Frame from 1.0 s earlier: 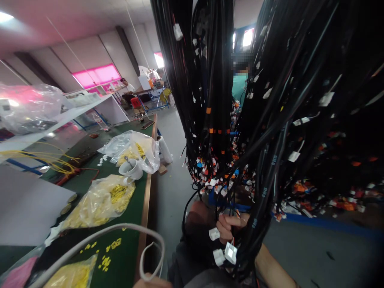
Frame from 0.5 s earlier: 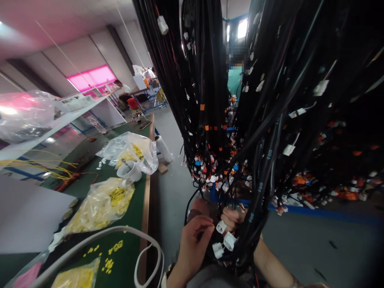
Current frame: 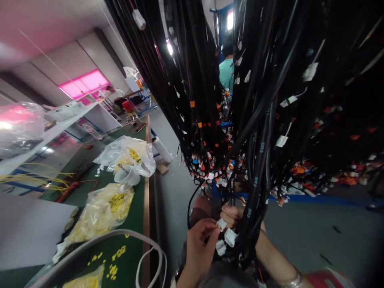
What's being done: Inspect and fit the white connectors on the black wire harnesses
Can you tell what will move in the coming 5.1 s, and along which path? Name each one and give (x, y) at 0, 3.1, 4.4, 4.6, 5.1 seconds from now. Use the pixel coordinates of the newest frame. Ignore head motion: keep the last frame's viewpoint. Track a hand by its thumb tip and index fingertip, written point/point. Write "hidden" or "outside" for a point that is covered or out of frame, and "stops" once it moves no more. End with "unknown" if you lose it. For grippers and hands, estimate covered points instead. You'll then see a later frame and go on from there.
left hand: (218, 228)/(220, 230) (212, 221)/(216, 221) (212, 222)/(213, 222) (214, 224)/(215, 216) (217, 232)/(220, 222)

